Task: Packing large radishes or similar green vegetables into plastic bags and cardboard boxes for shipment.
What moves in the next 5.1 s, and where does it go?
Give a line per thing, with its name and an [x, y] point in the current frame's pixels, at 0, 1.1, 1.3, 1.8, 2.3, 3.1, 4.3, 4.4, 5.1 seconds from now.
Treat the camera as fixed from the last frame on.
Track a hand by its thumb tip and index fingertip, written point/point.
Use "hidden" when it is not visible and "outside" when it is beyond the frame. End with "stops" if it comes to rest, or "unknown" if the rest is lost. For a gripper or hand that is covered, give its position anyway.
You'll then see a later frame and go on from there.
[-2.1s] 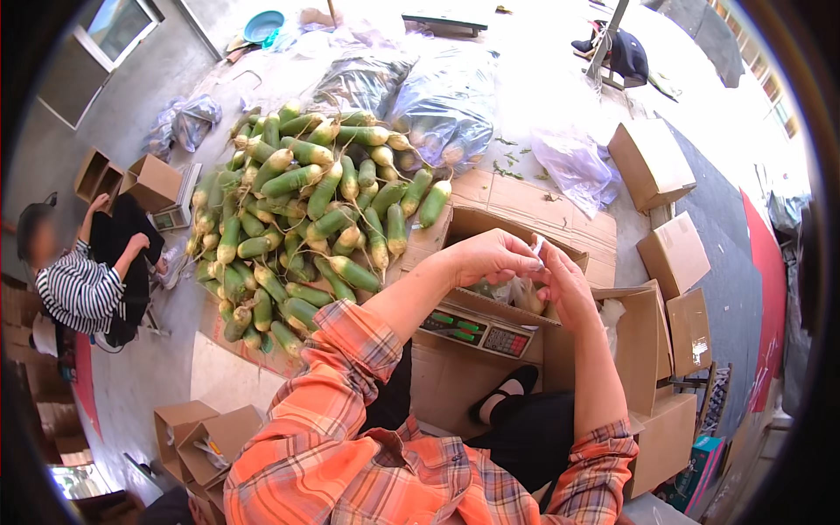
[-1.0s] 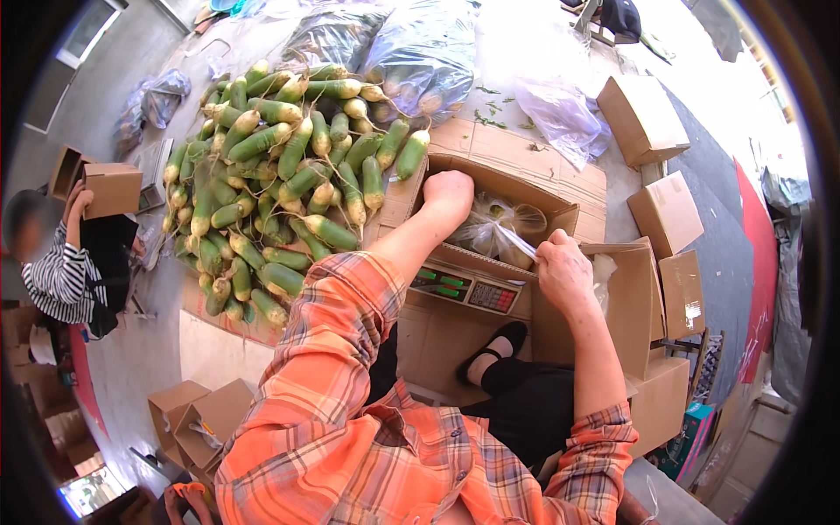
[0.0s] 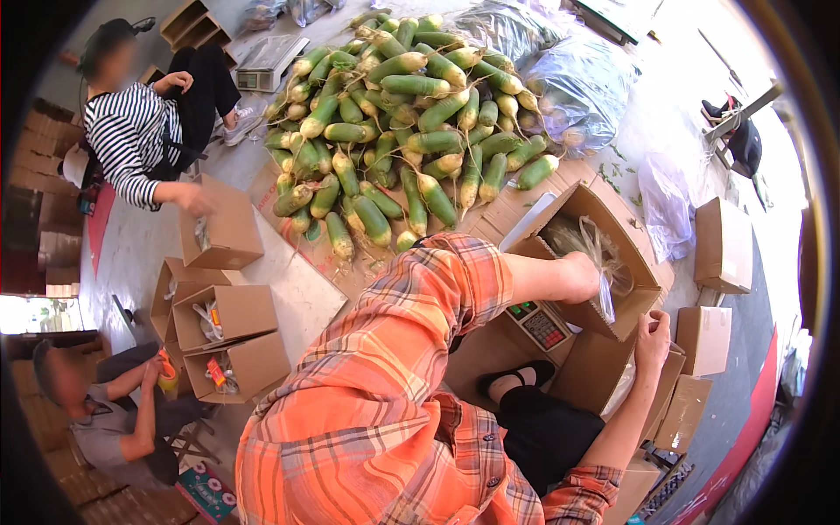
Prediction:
open cardboard box with bagged radishes: [587, 262] [316, 227] [284, 264] [280, 320] [262, 295] stops
tied clear bag of radishes: [587, 256] [326, 215] [291, 263] [272, 331] [282, 349] hidden hidden hidden hidden
small brown cardboard box: [668, 399] [668, 399] [668, 399] [668, 399] [668, 399] [668, 399] [663, 391] [680, 394] [702, 280]
left hand: [570, 294]/[574, 291] [292, 254]/[286, 243] [253, 288]/[254, 288] [239, 336]/[238, 335] [309, 239]/[314, 232] [542, 317]/[553, 312] [522, 328]/[528, 317] [524, 325]/[532, 315] [573, 236]/[590, 188]
right hand: [645, 316]/[653, 314] [630, 301]/[633, 297] [625, 305]/[629, 302] [622, 312]/[625, 313] [606, 303]/[612, 300] [679, 365]/[677, 357] [684, 433]/[682, 429] [703, 440]/[702, 435] [692, 388]/[694, 378]

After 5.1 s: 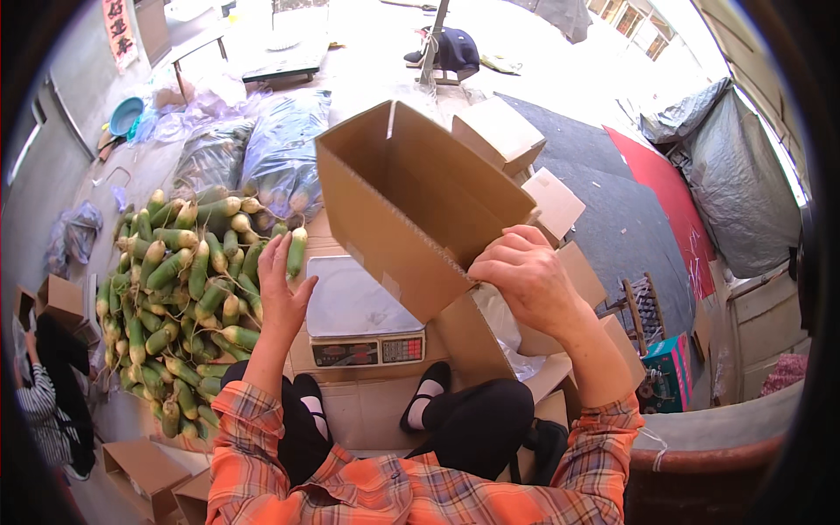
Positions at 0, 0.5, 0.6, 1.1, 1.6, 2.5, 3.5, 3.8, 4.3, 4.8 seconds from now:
small brown cardboard box: [417, 207] [349, 285] [348, 274] [376, 280] stops
clear plastic liner bag: hidden hidden hidden hidden [518, 358] [518, 343] [525, 349] [521, 353] [511, 355] [451, 335]
bunch of spare clear plastic bags: [514, 332] [514, 332] [514, 332] [514, 332] [514, 332] [521, 344] [548, 367] [543, 375] [528, 385] [526, 353]
left hand: [316, 283]/[295, 242] [317, 313]/[315, 299] [332, 311]/[325, 303] [361, 311]/[357, 307] [361, 308]/[363, 292] [363, 303]/[365, 287] [509, 346]/[510, 315] [508, 329]/[510, 325] [511, 334]/[511, 338] [408, 298]/[419, 296]
right hand: [498, 279]/[483, 274] [427, 316]/[418, 312] [441, 300]/[430, 297] [506, 336]/[503, 333] [541, 381]/[540, 379] [544, 341]/[546, 346] [523, 325]/[538, 335] [545, 328]/[554, 327] [514, 353]/[524, 343] [546, 330]/[544, 303]

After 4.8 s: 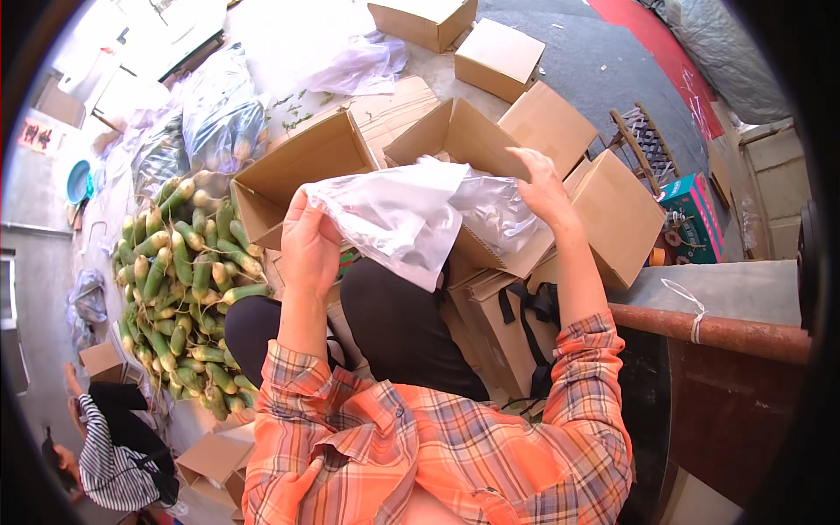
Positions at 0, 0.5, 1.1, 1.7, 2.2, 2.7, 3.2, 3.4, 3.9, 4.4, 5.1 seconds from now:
clear plastic liner bag: [391, 217] [420, 269] [266, 332] [275, 374] [233, 364] [242, 312] [241, 315] [245, 321] [257, 341] stops
left hand: [315, 194]/[325, 187] [399, 265]/[414, 266] [197, 371]/[195, 357] [217, 400]/[217, 394] [271, 332]/[246, 306] [205, 313]/[218, 313] [199, 317]/[219, 313] [181, 327]/[200, 319] [190, 325]/[210, 316] [208, 301]/[202, 298] [294, 317]/[294, 301]
right hand: [525, 181]/[511, 152] [463, 197]/[458, 193] [356, 213]/[344, 191] [292, 326]/[295, 311] [275, 320]/[271, 315] [266, 283]/[249, 246] [281, 316]/[260, 322] [303, 324]/[296, 324] [298, 290]/[279, 260] [299, 305]/[303, 317] [300, 301]/[311, 293]

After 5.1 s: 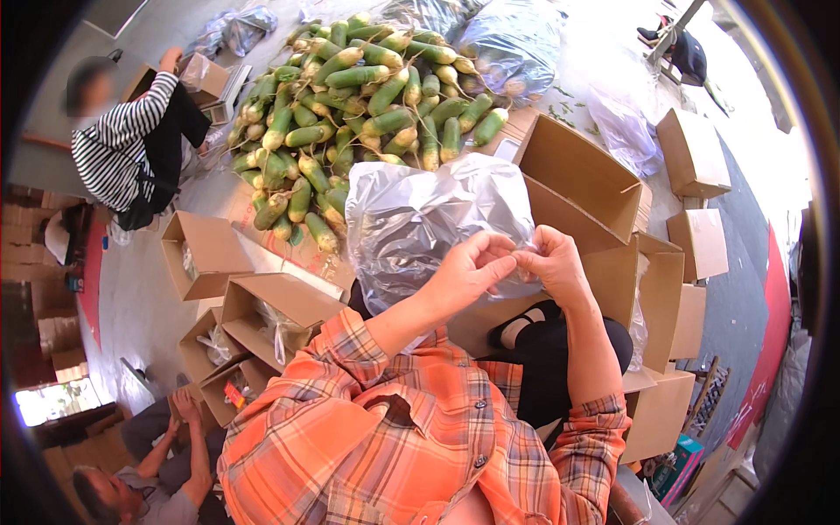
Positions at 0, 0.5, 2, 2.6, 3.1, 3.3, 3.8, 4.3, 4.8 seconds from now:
clear plastic liner bag: [433, 226] [460, 215] [535, 220] [615, 176] [589, 187] [586, 183] [571, 169] [586, 194] [571, 204]
left hand: [514, 262]/[514, 249] [496, 236]/[496, 241] [515, 233]/[530, 195] [361, 113]/[341, 82] [436, 129]/[446, 107] [463, 97]/[468, 53] [597, 174]/[606, 182] [539, 227]/[571, 215] [539, 228]/[549, 221]
right hand: [513, 252]/[528, 257] [529, 251]/[543, 252] [537, 256]/[552, 253] [695, 273]/[704, 264] [679, 258]/[684, 234] [683, 252]/[686, 230] [672, 234]/[665, 232] [672, 228]/[664, 217] [665, 215]/[651, 210]

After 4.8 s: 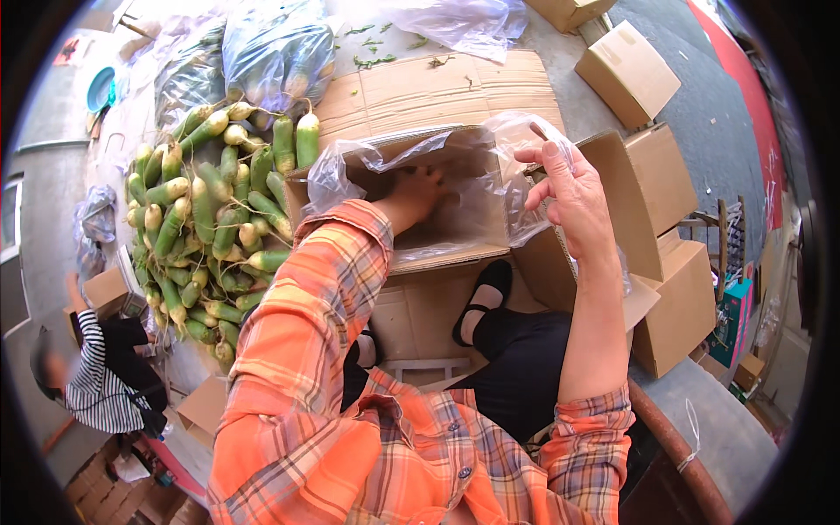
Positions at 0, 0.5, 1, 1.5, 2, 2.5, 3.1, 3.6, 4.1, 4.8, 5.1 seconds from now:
small brown cardboard box: [407, 197] [407, 197] [404, 178] [391, 184] [393, 192] [391, 192] [402, 195] [395, 193] [396, 197] [400, 184] [412, 186]
clear plastic liner bag: [427, 186] [416, 179] [409, 178] [406, 179] [388, 193] [394, 188] [408, 193] [406, 187] [404, 194] [416, 171] [431, 171]
left hand: [426, 212]/[432, 194] [418, 146]/[433, 115] [371, 110]/[373, 107] [351, 197]/[368, 174] [257, 233]/[269, 232] [295, 187]/[290, 168] [289, 163]/[312, 155] [309, 176]/[289, 155] [317, 200]/[299, 156] [327, 182]/[305, 143] [297, 162]/[317, 155]
right hand: [547, 140]/[527, 133] [525, 119]/[502, 113] [503, 159]/[497, 158] [408, 221]/[410, 192] [377, 268]/[369, 219] [334, 261]/[329, 253] [363, 293]/[361, 291] [487, 130]/[489, 114] [484, 149]/[487, 135] [532, 184]/[526, 174] [519, 158]/[519, 154]

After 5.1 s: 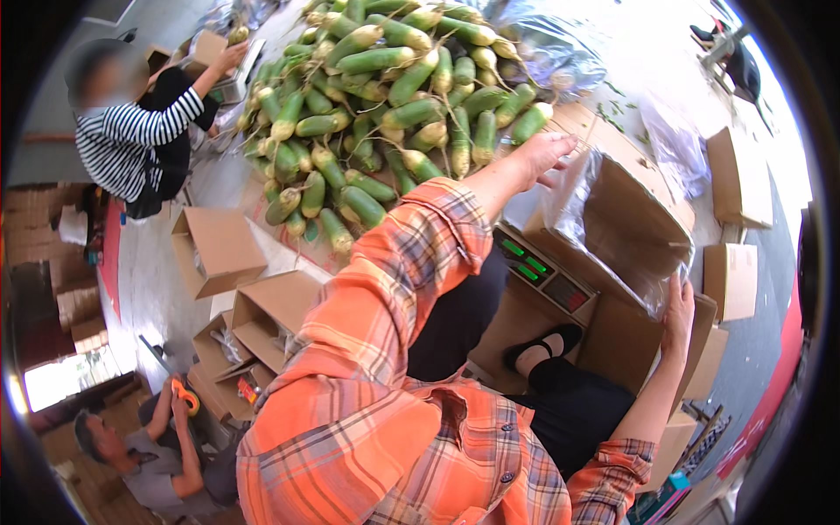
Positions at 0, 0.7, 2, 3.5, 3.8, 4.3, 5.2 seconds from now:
small brown cardboard box: [617, 232] [616, 239] [606, 251] [599, 238] [602, 244] [599, 255] [628, 236]
clear plastic liner bag: [619, 232] [616, 236] [600, 249] [598, 240] [602, 245] [596, 253] [626, 235]
green radish with pale tip: [530, 122] [530, 122] [534, 118] [571, 250] [569, 246] [566, 238] [566, 238]
green radish with long root: [514, 105] [514, 105] [514, 105] [514, 105] [514, 105] [514, 105] [503, 85]
left hand: [579, 141]/[577, 148] [426, 245]/[428, 246] [536, 141]/[516, 126] [547, 253]/[550, 234] [614, 267]/[611, 258] [488, 136]/[483, 139] [446, 100]/[434, 114]
right hand: [678, 276]/[673, 273] [660, 286]/[658, 284] [661, 288]/[662, 286] [652, 284]/[655, 273] [655, 289]/[660, 273] [654, 292]/[656, 282] [685, 252]/[687, 237]

